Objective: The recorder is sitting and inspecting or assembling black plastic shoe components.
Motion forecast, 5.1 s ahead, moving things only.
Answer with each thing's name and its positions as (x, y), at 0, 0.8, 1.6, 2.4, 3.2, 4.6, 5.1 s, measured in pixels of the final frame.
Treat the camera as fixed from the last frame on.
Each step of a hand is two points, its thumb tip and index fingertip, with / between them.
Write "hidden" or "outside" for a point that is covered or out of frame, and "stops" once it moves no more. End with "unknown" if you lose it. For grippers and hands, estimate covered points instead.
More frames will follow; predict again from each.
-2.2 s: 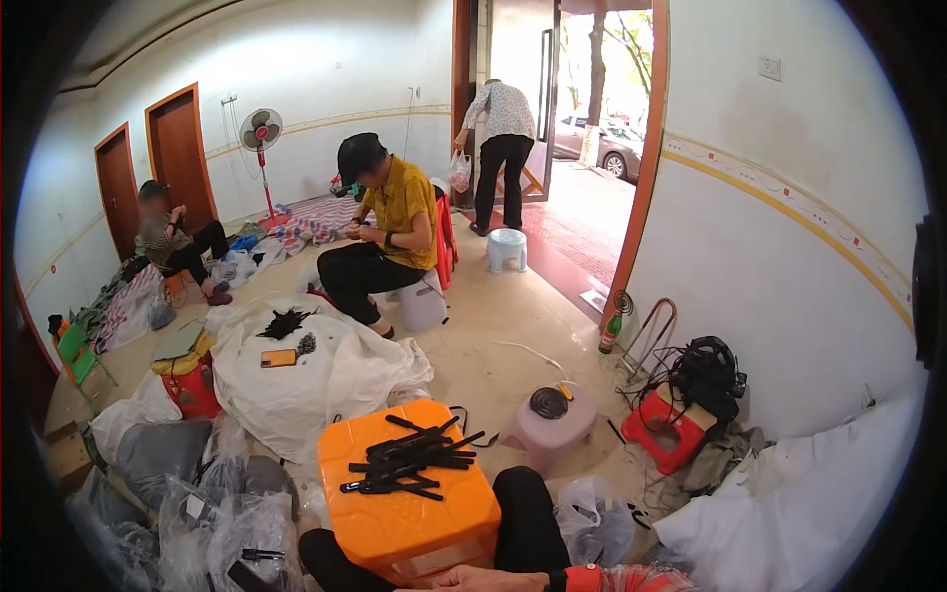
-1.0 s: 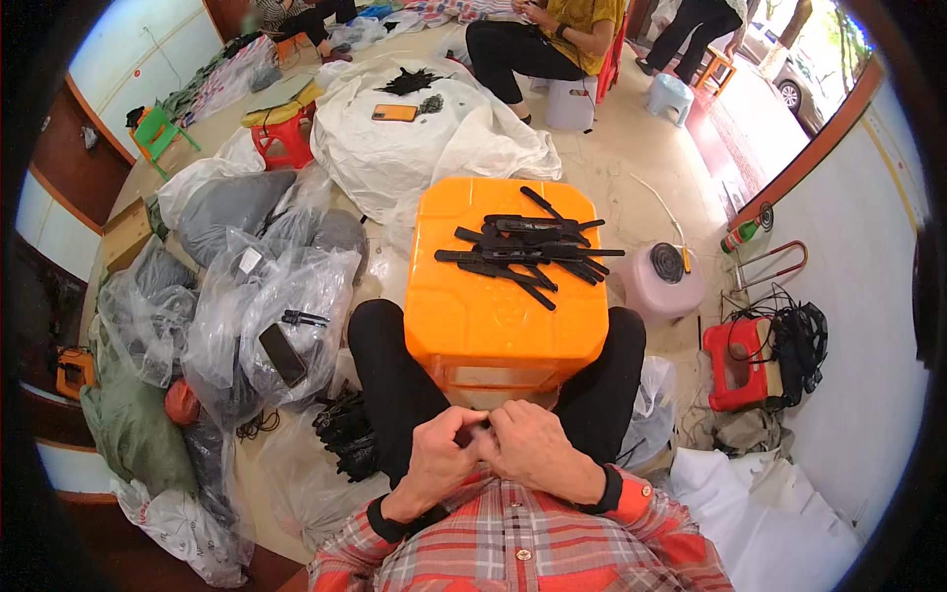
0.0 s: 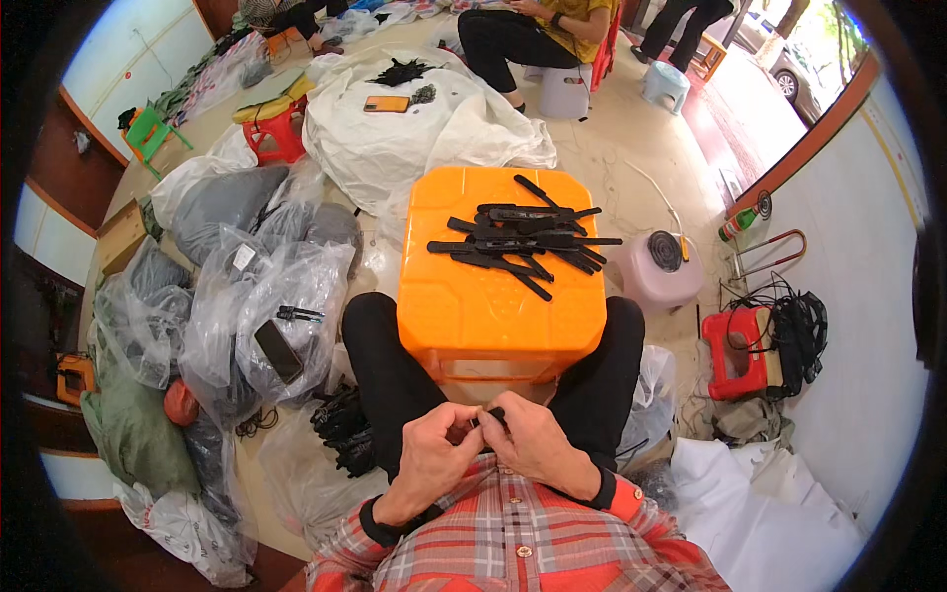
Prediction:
black plastic strap: (491, 416) (494, 411) (483, 422) (475, 426) (461, 413) (466, 410) (453, 410)
left hand: (484, 426)/(477, 413) (478, 427)/(477, 410) (472, 420)/(471, 416) (477, 433)/(483, 415) (483, 422)/(479, 407) (474, 422)/(475, 401) (443, 417)/(446, 401)
right hand: (485, 421)/(494, 414) (498, 401)/(487, 422) (484, 419)/(483, 421) (481, 434)/(494, 427) (490, 405)/(478, 407) (482, 408)/(492, 410) (464, 412)/(469, 404)

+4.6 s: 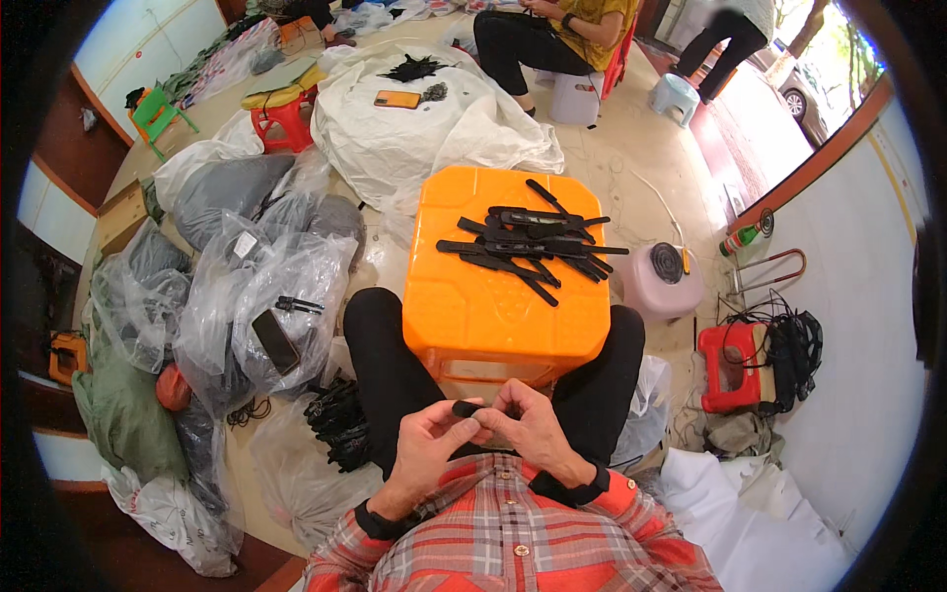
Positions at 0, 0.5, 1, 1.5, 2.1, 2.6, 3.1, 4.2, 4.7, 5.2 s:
black plastic strap: (468, 410) (456, 409) (297, 418) hidden hidden hidden hidden hidden hidden hidden
left hand: (476, 423)/(478, 402) (445, 416)/(449, 401) (307, 417)/(309, 411) (345, 447)/(337, 448) (358, 394)/(350, 398) (234, 336)/(241, 344) (334, 376)/(328, 367) (315, 369)/(317, 372) (335, 360)/(335, 364) (331, 375)/(334, 379)
right hand: (484, 409)/(493, 412) (466, 413)/(471, 405) (418, 416)/(420, 394) (518, 427)/(519, 420) (655, 528)/(653, 524) (633, 484)/(636, 482) (663, 452)/(666, 449) (683, 479)/(685, 474) (710, 452)/(712, 447) (705, 485)/(707, 480)

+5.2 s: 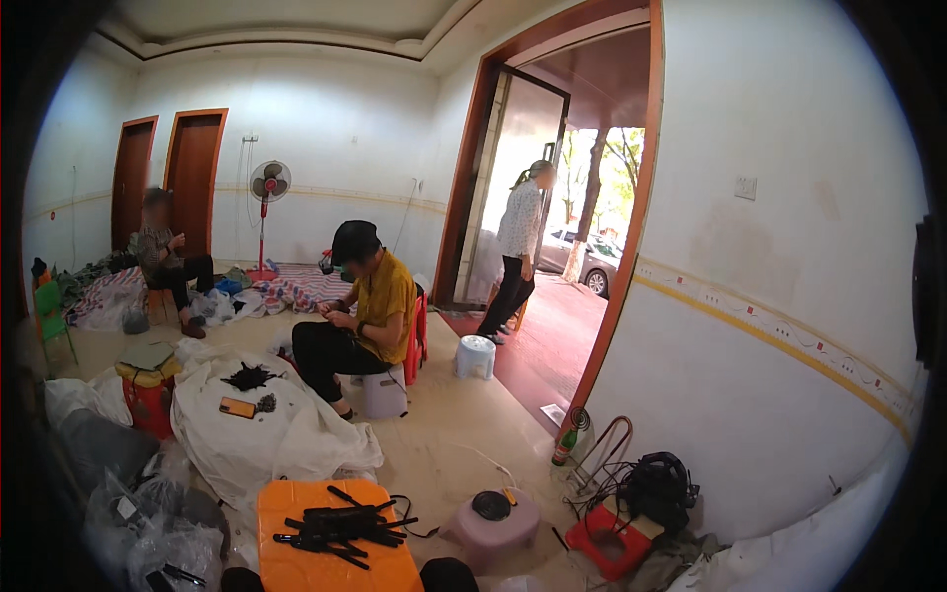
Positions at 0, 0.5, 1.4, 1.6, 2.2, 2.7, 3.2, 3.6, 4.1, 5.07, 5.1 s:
black plastic strap: hidden hidden hidden hidden (348, 553) outside outside outside outside outside outside
right hand: outside outside outside (349, 579)/(345, 571) (357, 561)/(358, 555) outside outside outside outside outside outside

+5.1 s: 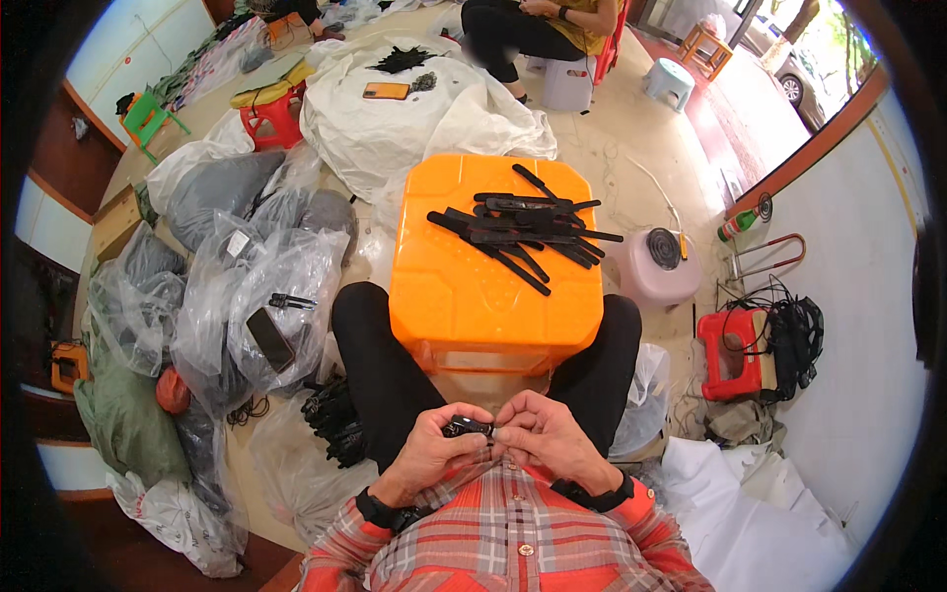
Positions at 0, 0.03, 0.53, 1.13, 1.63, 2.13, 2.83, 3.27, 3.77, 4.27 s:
black plastic strap: (473, 426) (473, 426) (476, 437) (471, 455) (473, 435) (473, 422) (493, 410) (494, 408) (489, 408) hidden
handful of small black buckles: (451, 431) (451, 430) (451, 441) (449, 457) (452, 438) (450, 431) (445, 433) (443, 428) (441, 426) hidden
left hand: (486, 439)/(488, 421) (485, 440)/(488, 422) (487, 449)/(488, 431) (488, 467)/(490, 452) (492, 444)/(489, 433) (487, 428)/(483, 413) (478, 425)/(479, 409) (474, 418)/(478, 414) (473, 420)/(475, 416) (479, 416)/(484, 399)
right hand: (500, 430)/(500, 420) (500, 431)/(500, 423) (502, 445)/(502, 451) (497, 459)/(500, 473) (490, 439)/(496, 438) (487, 420)/(495, 414) (503, 399)/(495, 409) (493, 403)/(487, 416) (487, 406)/(485, 419) (472, 427)/(475, 415)

